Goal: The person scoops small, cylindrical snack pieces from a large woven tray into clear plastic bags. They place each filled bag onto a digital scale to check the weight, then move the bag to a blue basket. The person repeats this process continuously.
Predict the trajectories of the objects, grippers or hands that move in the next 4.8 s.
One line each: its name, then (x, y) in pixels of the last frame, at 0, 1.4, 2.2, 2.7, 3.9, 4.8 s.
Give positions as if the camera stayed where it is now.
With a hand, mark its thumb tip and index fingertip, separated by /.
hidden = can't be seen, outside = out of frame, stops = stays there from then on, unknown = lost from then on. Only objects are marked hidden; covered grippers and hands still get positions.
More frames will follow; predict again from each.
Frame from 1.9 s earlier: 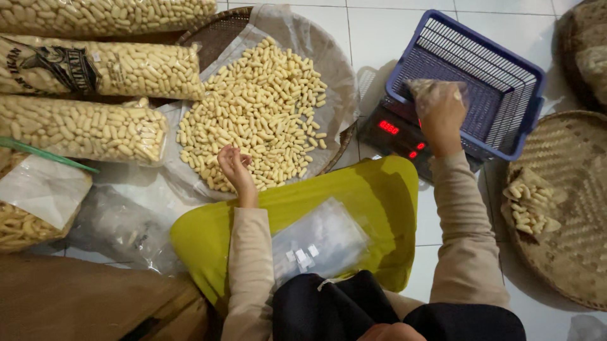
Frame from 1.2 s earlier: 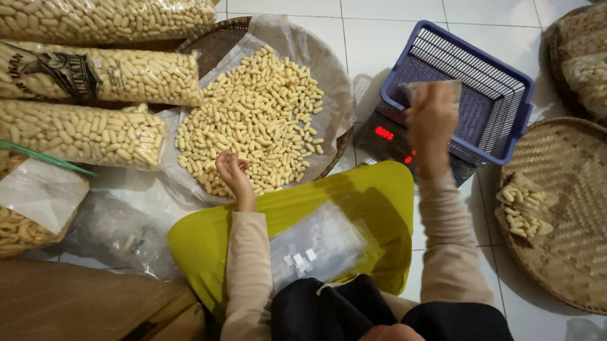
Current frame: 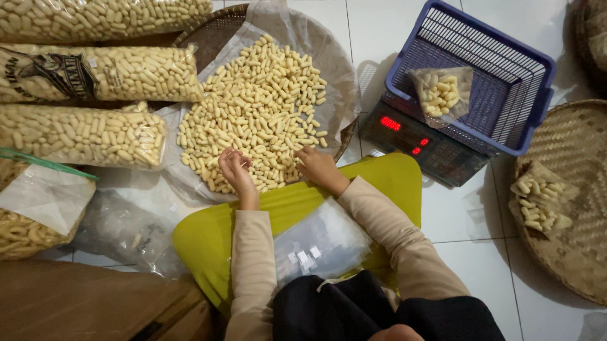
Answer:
small clear bag of snacks: (441, 94) (441, 94) (491, 87) outside (569, 196) (569, 196)
small clear plastic bag: hidden hidden hidden hidden (349, 223) (373, 214)
left hand: (235, 155)/(230, 148) (237, 153)/(233, 146) (235, 154)/(231, 147) (346, 208)/(350, 195) (337, 212)/(334, 200) (342, 210)/(340, 206)
right hand: (297, 166)/(296, 155) (456, 109)/(457, 129) (540, 117)/(528, 115) (597, 210)/(597, 211) (360, 195)/(362, 185) (428, 169)/(426, 168)

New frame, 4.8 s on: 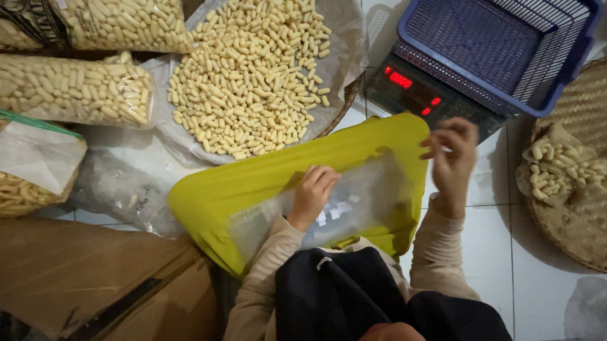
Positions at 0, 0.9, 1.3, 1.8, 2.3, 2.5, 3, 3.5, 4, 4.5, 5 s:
small clear plastic bag: (370, 185) (292, 131) (299, 127) (301, 126) (295, 126) (294, 126) (293, 129) (280, 140) (279, 110) (315, 132) (204, 115)
left hand: (338, 180)/(336, 176) (282, 141)/(284, 129) (275, 143)/(275, 131) (282, 139)/(283, 122) (283, 142)/(289, 131) (284, 142)/(290, 131) (282, 140)/(280, 127) (284, 147)/(278, 129) (267, 139)/(270, 127) (330, 162)/(340, 157) (215, 144)/(220, 132)
right hand: (432, 137)/(430, 136) (285, 127)/(286, 110) (282, 136)/(279, 131) (284, 132)/(292, 123) (284, 142)/(289, 138) (284, 142)/(289, 139) (290, 148)/(291, 147) (281, 175)/(276, 174) (278, 154)/(271, 138) (284, 141)/(272, 118) (275, 152)/(259, 140)

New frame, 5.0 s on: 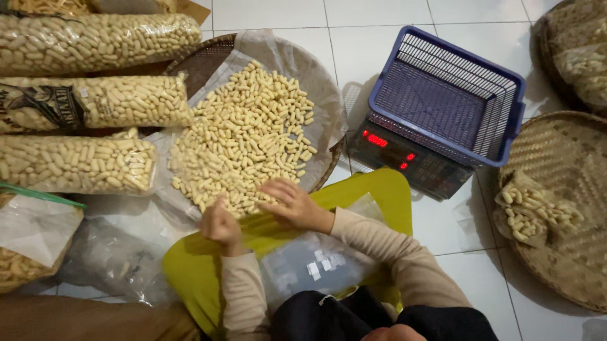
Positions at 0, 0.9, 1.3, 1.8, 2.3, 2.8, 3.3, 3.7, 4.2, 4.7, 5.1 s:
small clear plastic bag: (204, 180) (230, 179) (242, 168) (252, 162) (250, 165) (246, 172) (260, 172) (259, 171) (245, 166) (225, 178) (249, 167)
left hand: (213, 206)/(218, 194) (222, 199)/(223, 189) (266, 164)/(268, 159) (267, 157)/(266, 147) (238, 162)/(240, 152) (227, 164)/(235, 156) (246, 163)/(250, 156) (254, 166)/(258, 155) (234, 171)/(240, 162) (218, 178)/(221, 169) (248, 176)/(235, 159)
right hand: (271, 209)/(256, 199) (258, 174)/(248, 168) (267, 152)/(271, 138) (272, 140)/(277, 126) (279, 133)/(284, 121) (269, 198)/(261, 181) (271, 152)/(271, 140) (251, 165)/(254, 152) (273, 162)/(280, 138) (275, 193)/(266, 174) (268, 150)/(260, 137)

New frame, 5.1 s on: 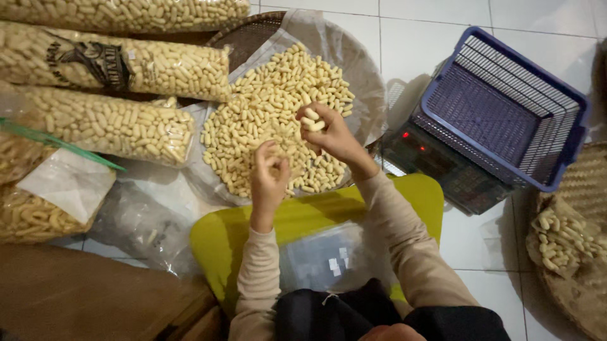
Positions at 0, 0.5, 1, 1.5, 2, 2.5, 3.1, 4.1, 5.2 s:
small clear plastic bag: (287, 152) (273, 150) (253, 148) (269, 142) (273, 146) (265, 146) (288, 145) (286, 145) (312, 169)
left hand: (285, 160)/(274, 142) (260, 161)/(259, 153) (240, 156)/(245, 153) (286, 160)/(279, 156) (285, 161)/(279, 158) (265, 159)/(259, 157) (296, 165)/(291, 160) (278, 163)/(274, 158) (317, 179)/(292, 144)
right hand: (307, 137)/(301, 123) (309, 113)/(313, 86) (286, 172)/(279, 152) (306, 122)/(303, 111) (316, 125)/(319, 113) (295, 184)/(286, 166) (295, 124)/(295, 104) (304, 162)/(304, 155) (331, 131)/(334, 135)

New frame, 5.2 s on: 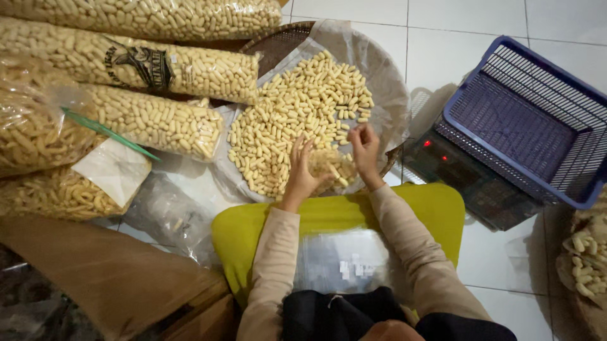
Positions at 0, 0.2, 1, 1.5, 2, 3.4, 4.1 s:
small clear plastic bag: (332, 168) (335, 169) (333, 146) (335, 166) (331, 156) (427, 119) (508, 122)
left hand: (336, 178)/(313, 142) (341, 192)/(322, 146) (321, 165)/(312, 138) (325, 174)/(328, 146) (331, 166)/(319, 142) (322, 160)/(303, 138) (320, 159)/(307, 139)
right hand: (353, 132)/(356, 136) (356, 128)/(359, 133) (365, 125)/(365, 121) (335, 171)/(332, 155) (341, 158)/(337, 149) (501, 134)/(484, 125) (547, 135)/(560, 134)

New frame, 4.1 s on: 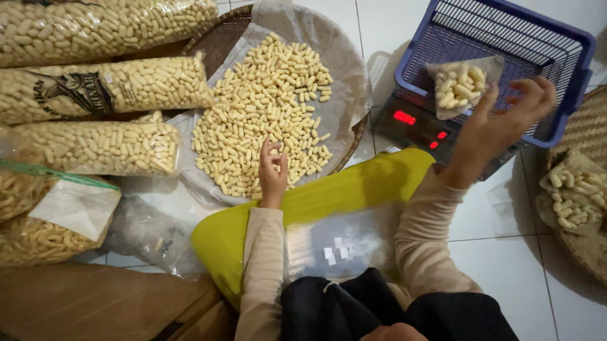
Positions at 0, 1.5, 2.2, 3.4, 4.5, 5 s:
left hand: (284, 156)/(266, 138) (271, 153)/(259, 138) stops
right hand: (492, 94)/(503, 92) (383, 103)/(375, 94) (472, 70)/(464, 68) (312, 169)/(301, 158) (443, 78)/(449, 81) (301, 150)/(308, 152)

